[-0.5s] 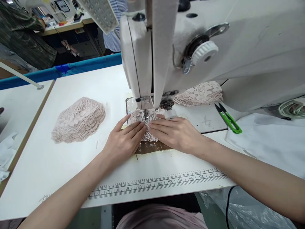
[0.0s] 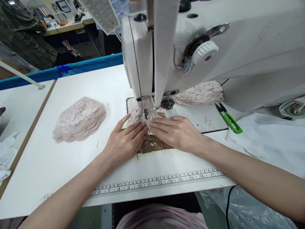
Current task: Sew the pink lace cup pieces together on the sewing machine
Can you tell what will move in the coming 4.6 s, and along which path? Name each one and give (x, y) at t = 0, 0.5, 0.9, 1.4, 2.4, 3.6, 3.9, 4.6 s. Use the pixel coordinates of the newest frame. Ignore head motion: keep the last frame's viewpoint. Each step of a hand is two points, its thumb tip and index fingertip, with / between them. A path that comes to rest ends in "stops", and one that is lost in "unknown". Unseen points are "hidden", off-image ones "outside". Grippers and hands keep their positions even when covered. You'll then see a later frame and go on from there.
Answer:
pink lace cup piece: (146, 118) (143, 114) (142, 113) (139, 109) (130, 112) (139, 153) (136, 152) (135, 153)
left hand: (144, 135)/(150, 128) (144, 132)/(148, 124) (144, 134)/(148, 125) (145, 128)/(147, 119) (145, 138)/(144, 135) (130, 143)/(143, 131) (127, 139)/(139, 138) (145, 144)/(135, 147)
right hand: (157, 126)/(151, 128) (157, 126)/(151, 126) (156, 127)/(151, 126) (153, 124)/(150, 121) (157, 119)/(157, 118) (143, 147)/(148, 144) (144, 143)/(148, 144) (144, 137)/(149, 136)

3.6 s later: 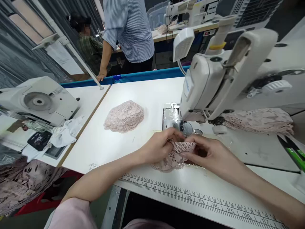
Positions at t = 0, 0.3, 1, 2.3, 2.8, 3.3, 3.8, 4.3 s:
pink lace cup piece: (174, 156) (171, 154) (171, 155) (180, 151) (181, 151) (183, 151) (180, 156) (181, 159)
left hand: (167, 145)/(183, 138) (165, 141)/(178, 143) (185, 149)/(174, 149) (183, 140)/(182, 141) (182, 140)/(183, 141) (180, 141)/(178, 148) (181, 147)/(183, 147) (182, 149)/(192, 146)
right hand: (181, 152)/(184, 151) (182, 149)/(184, 151) (184, 143)/(187, 145) (190, 141)/(190, 141) (191, 144)/(190, 143) (196, 145)/(193, 145) (193, 149)/(192, 150) (195, 151)/(193, 152)

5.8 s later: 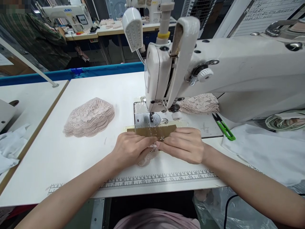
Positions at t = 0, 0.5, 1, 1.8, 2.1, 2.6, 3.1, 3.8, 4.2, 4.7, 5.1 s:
pink lace cup piece: (150, 153) (151, 152) (150, 153) (152, 133) (154, 133) (154, 133) (155, 133) (153, 133) (146, 124) (149, 125) (151, 124)
left hand: (152, 142)/(155, 141) (152, 142)/(155, 138) (154, 141)/(148, 144) (156, 139)/(158, 130) (154, 134)/(157, 127) (154, 132)/(156, 125) (154, 132)/(157, 124) (153, 130)/(157, 122) (157, 145)/(151, 139) (138, 125)/(150, 124) (156, 127)/(154, 124)
right hand: (161, 142)/(163, 148) (160, 145)/(161, 149) (157, 138)/(158, 139) (159, 121)/(157, 123) (165, 126)/(156, 124) (164, 125)/(158, 122) (165, 125)/(158, 123) (164, 124)/(158, 121) (163, 128)/(155, 130) (162, 122)/(156, 122) (162, 119)/(158, 119)

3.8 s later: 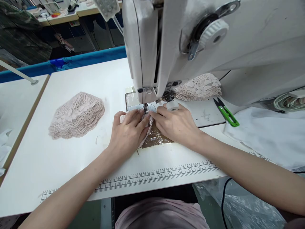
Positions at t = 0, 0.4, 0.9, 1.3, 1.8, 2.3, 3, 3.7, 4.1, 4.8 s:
pink lace cup piece: (148, 127) (138, 118) (141, 119) (143, 118) (143, 124) (133, 115) (132, 110) (132, 110) (131, 109) (129, 105)
left hand: (147, 125)/(151, 115) (152, 141)/(145, 135) (129, 120)/(144, 117) (150, 121)/(148, 117) (148, 124)/(149, 123) (146, 131)/(151, 125) (142, 125)/(152, 118) (146, 131)/(152, 124) (145, 129)/(151, 121) (146, 125)/(150, 116)
right hand: (159, 116)/(153, 113) (158, 121)/(150, 123) (156, 115)/(150, 115) (155, 111)/(151, 111) (156, 121)/(153, 123) (159, 123)/(156, 128) (161, 116)/(155, 122) (155, 122)/(151, 120) (154, 120)/(151, 117) (153, 118)/(151, 113)

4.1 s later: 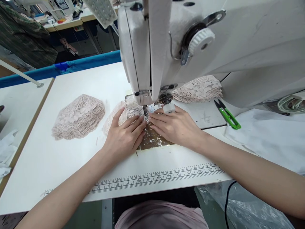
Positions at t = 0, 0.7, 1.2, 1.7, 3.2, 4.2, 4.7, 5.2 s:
pink lace cup piece: (130, 111) (128, 108) (128, 106) (140, 137) (147, 134) (156, 124) (154, 120) (153, 120)
left hand: (143, 131)/(149, 123) (144, 127)/(149, 118) (143, 127)/(145, 116) (137, 125)/(140, 121) (138, 119)/(141, 107) (137, 126)/(150, 122) (139, 129)/(150, 122) (138, 130)/(150, 124)
right hand: (152, 122)/(150, 119) (152, 120)/(150, 115) (153, 119)/(150, 116) (149, 131)/(146, 129) (153, 123)/(151, 120) (165, 117)/(153, 114) (153, 119)/(151, 111) (152, 120)/(151, 111)

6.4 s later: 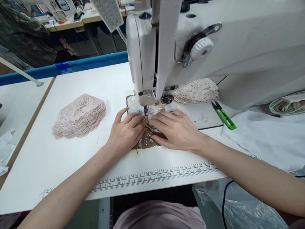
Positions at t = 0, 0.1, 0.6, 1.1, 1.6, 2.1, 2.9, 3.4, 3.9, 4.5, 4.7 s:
pink lace cup piece: (155, 111) (155, 111) (156, 111) (155, 111) (155, 110) (155, 109) (155, 108) (155, 107) (157, 107) (145, 141) (132, 147)
left hand: (144, 126)/(148, 122) (145, 126)/(149, 123) (146, 130)/(151, 124) (146, 127)/(150, 121) (144, 126)/(147, 121) (144, 124)/(147, 118) (144, 123)/(146, 116) (143, 120)/(145, 112) (142, 121)/(143, 113) (133, 124)/(133, 129) (129, 127)/(128, 129)
right hand: (151, 131)/(151, 123) (155, 126)/(151, 124) (156, 125)/(152, 128) (156, 122)/(151, 125) (154, 124)/(149, 122) (152, 124)/(149, 120) (153, 124)/(150, 119) (152, 121)/(150, 116) (160, 115)/(153, 113) (154, 138)/(154, 132) (146, 146)/(149, 144)

